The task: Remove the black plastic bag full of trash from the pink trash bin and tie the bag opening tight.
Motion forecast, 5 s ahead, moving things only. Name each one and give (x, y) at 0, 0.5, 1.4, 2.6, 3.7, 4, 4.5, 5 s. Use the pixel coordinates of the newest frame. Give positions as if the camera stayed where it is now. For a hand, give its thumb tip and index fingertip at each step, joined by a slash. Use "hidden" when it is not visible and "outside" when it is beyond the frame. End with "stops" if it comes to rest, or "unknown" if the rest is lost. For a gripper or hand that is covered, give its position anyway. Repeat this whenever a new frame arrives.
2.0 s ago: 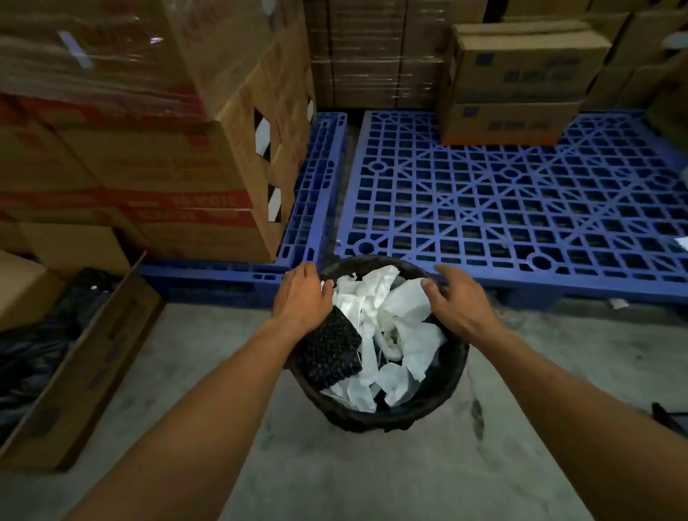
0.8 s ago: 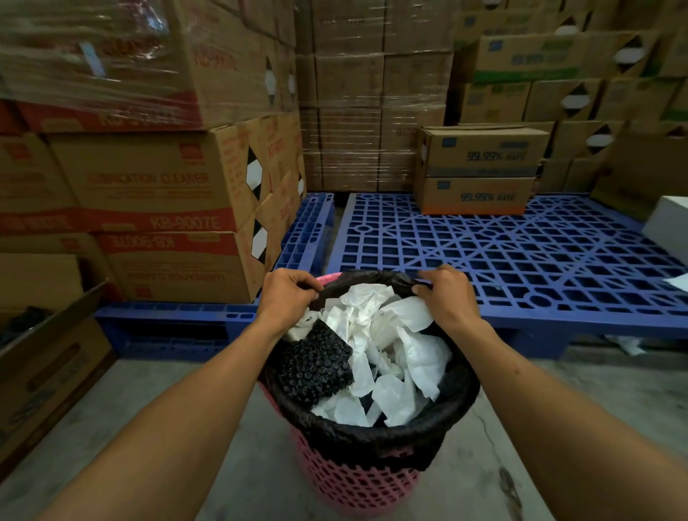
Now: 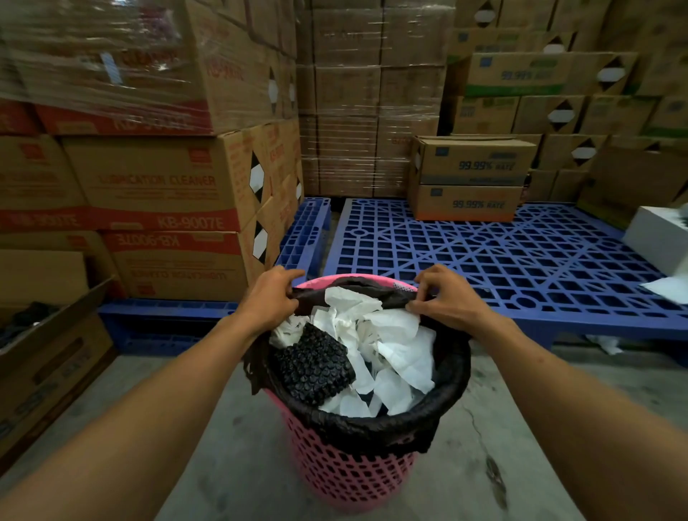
full black trash bag: (360, 360) (359, 353) (361, 352) (342, 356) (363, 349) (351, 366) (360, 363) (358, 358)
left hand: (293, 298)/(302, 269) (289, 298)/(291, 285) (279, 237)/(286, 227) (291, 260)/(291, 262) (322, 262)/(345, 284) (313, 272)/(323, 294) (329, 294)/(319, 296) (331, 285)/(322, 274)
right hand: (409, 309)/(419, 306) (425, 310)/(458, 303) (434, 325)/(449, 329) (397, 337)/(350, 335) (347, 237)/(351, 248) (314, 248)/(318, 270) (335, 285)/(342, 297) (334, 261)/(351, 289)

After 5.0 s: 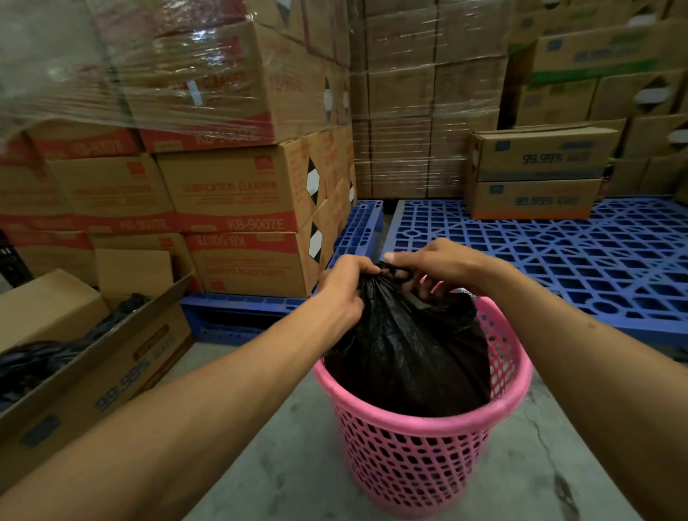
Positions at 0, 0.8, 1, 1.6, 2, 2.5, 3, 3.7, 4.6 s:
full black trash bag: (409, 349) (405, 358) (405, 358) (404, 360) (410, 356) (406, 364) (419, 369) (418, 368) (405, 363)
left hand: (382, 277)/(373, 269) (326, 306)/(319, 307) (329, 294)/(317, 301) (368, 312)/(348, 306) (374, 322)/(371, 324) (380, 297)/(385, 310) (431, 311)/(413, 315) (407, 297)/(398, 300) (373, 311)/(378, 314)
right hand: (385, 255)/(402, 282) (467, 298)/(474, 302) (465, 292)/(478, 300) (406, 315)/(431, 312) (434, 305)/(441, 306) (415, 300)/(438, 305) (407, 273)/(408, 281) (403, 295)/(413, 300) (417, 307)/(423, 314)

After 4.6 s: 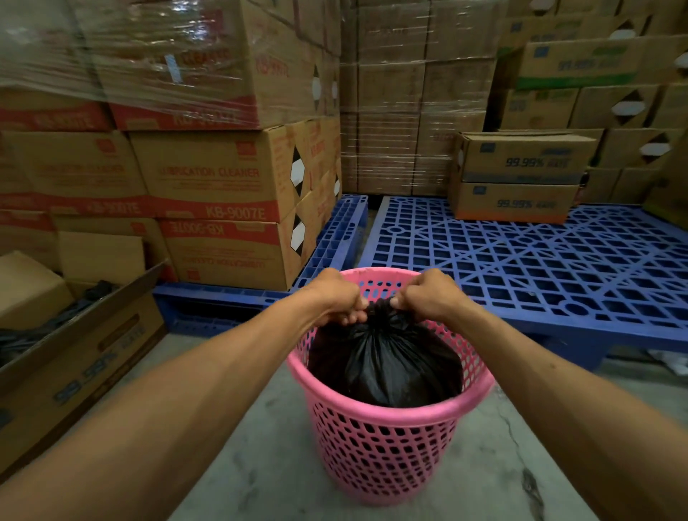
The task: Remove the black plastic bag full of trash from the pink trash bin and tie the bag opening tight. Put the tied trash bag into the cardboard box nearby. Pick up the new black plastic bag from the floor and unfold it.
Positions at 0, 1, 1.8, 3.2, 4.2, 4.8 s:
full black trash bag: (385, 360) (384, 373) (414, 321) (63, 218) outside outside
left hand: (354, 307)/(360, 310) (334, 296)/(312, 274) (280, 60)/(246, 100) outside outside outside
right hand: (398, 304)/(404, 311) (357, 325)/(368, 330) (376, 38)/(388, 62) outside outside unknown

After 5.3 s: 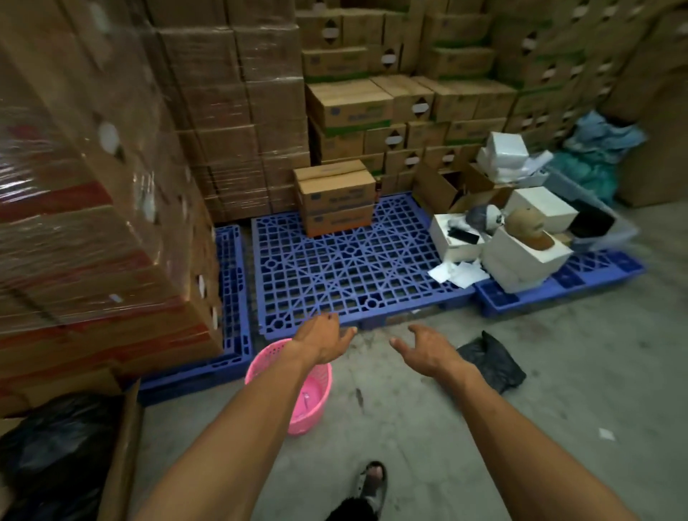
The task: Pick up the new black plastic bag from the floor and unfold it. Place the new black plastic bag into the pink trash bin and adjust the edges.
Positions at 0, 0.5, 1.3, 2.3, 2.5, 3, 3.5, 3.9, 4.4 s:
empty black plastic bag: (491, 362) (491, 362) (491, 362) (467, 356) (456, 345) (416, 346) (387, 356) (335, 363) (303, 386)
left hand: (354, 328)/(332, 323) (489, 291)/(462, 289) (487, 355)/(466, 346) (449, 345)/(448, 339) (438, 336)/(436, 327) (394, 340)/(390, 338) (362, 355)/(360, 353) (305, 364)/(301, 363) (286, 377)/(275, 376)
right hand: (390, 337)/(413, 326) (521, 300)/(530, 302) (509, 355)/(505, 340) (472, 342)/(471, 337) (460, 333)/(457, 326) (420, 327)/(417, 326) (388, 333)/(383, 332) (349, 339)/(338, 337) (307, 361)/(302, 353)

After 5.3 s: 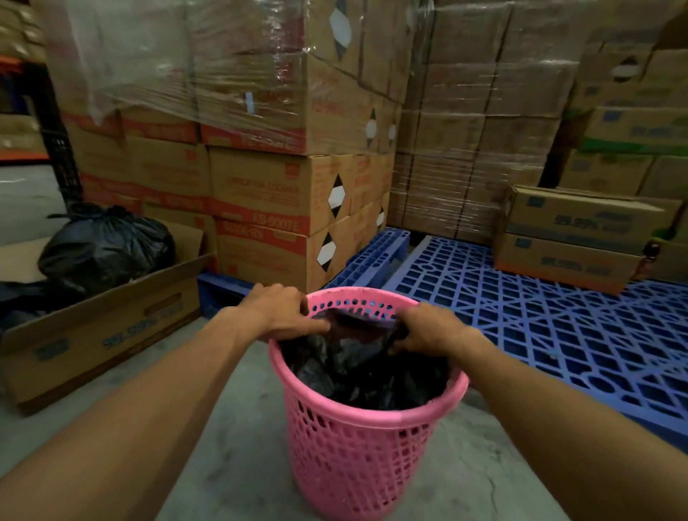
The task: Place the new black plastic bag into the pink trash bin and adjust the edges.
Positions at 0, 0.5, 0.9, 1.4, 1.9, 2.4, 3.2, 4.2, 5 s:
empty black plastic bag: (363, 363) (383, 340) (386, 358) (399, 362) (363, 356) (364, 336) (365, 330) (365, 338) (368, 344)
left hand: (329, 321)/(304, 319) (312, 300)/(325, 273) (390, 339)/(391, 352) (341, 381)/(367, 344) (330, 385)/(327, 344) (304, 334)/(290, 286) (302, 270)/(309, 257) (327, 320)/(321, 289) (316, 377)/(307, 359)
right hand: (391, 348)/(400, 325) (467, 319)/(468, 308) (453, 372)/(467, 367) (459, 385)/(466, 372) (405, 376)/(394, 348) (403, 339)/(422, 290) (421, 291)/(408, 282) (403, 320)/(412, 305) (442, 358)/(433, 345)

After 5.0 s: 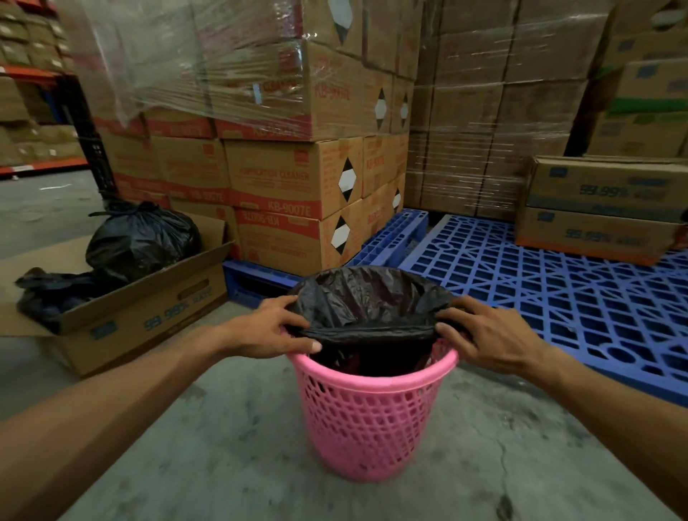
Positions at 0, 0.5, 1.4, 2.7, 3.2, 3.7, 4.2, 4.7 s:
empty black plastic bag: (369, 314) (376, 318) (381, 324) (380, 328) (379, 329) (366, 333) (363, 333) (364, 326)
left hand: (321, 344)/(316, 330) (311, 365)/(311, 331) (297, 391)/(297, 377) (319, 351)/(314, 342) (303, 348)/(310, 334) (291, 366)/(294, 369) (296, 384)/(294, 383) (310, 378)/(309, 376)
right hand: (439, 325)/(435, 316) (450, 339)/(462, 344) (462, 391)/(459, 388) (432, 399)/(451, 399) (428, 398)/(441, 396) (423, 402)/(424, 398) (418, 394)/(433, 394) (416, 382)/(429, 381)

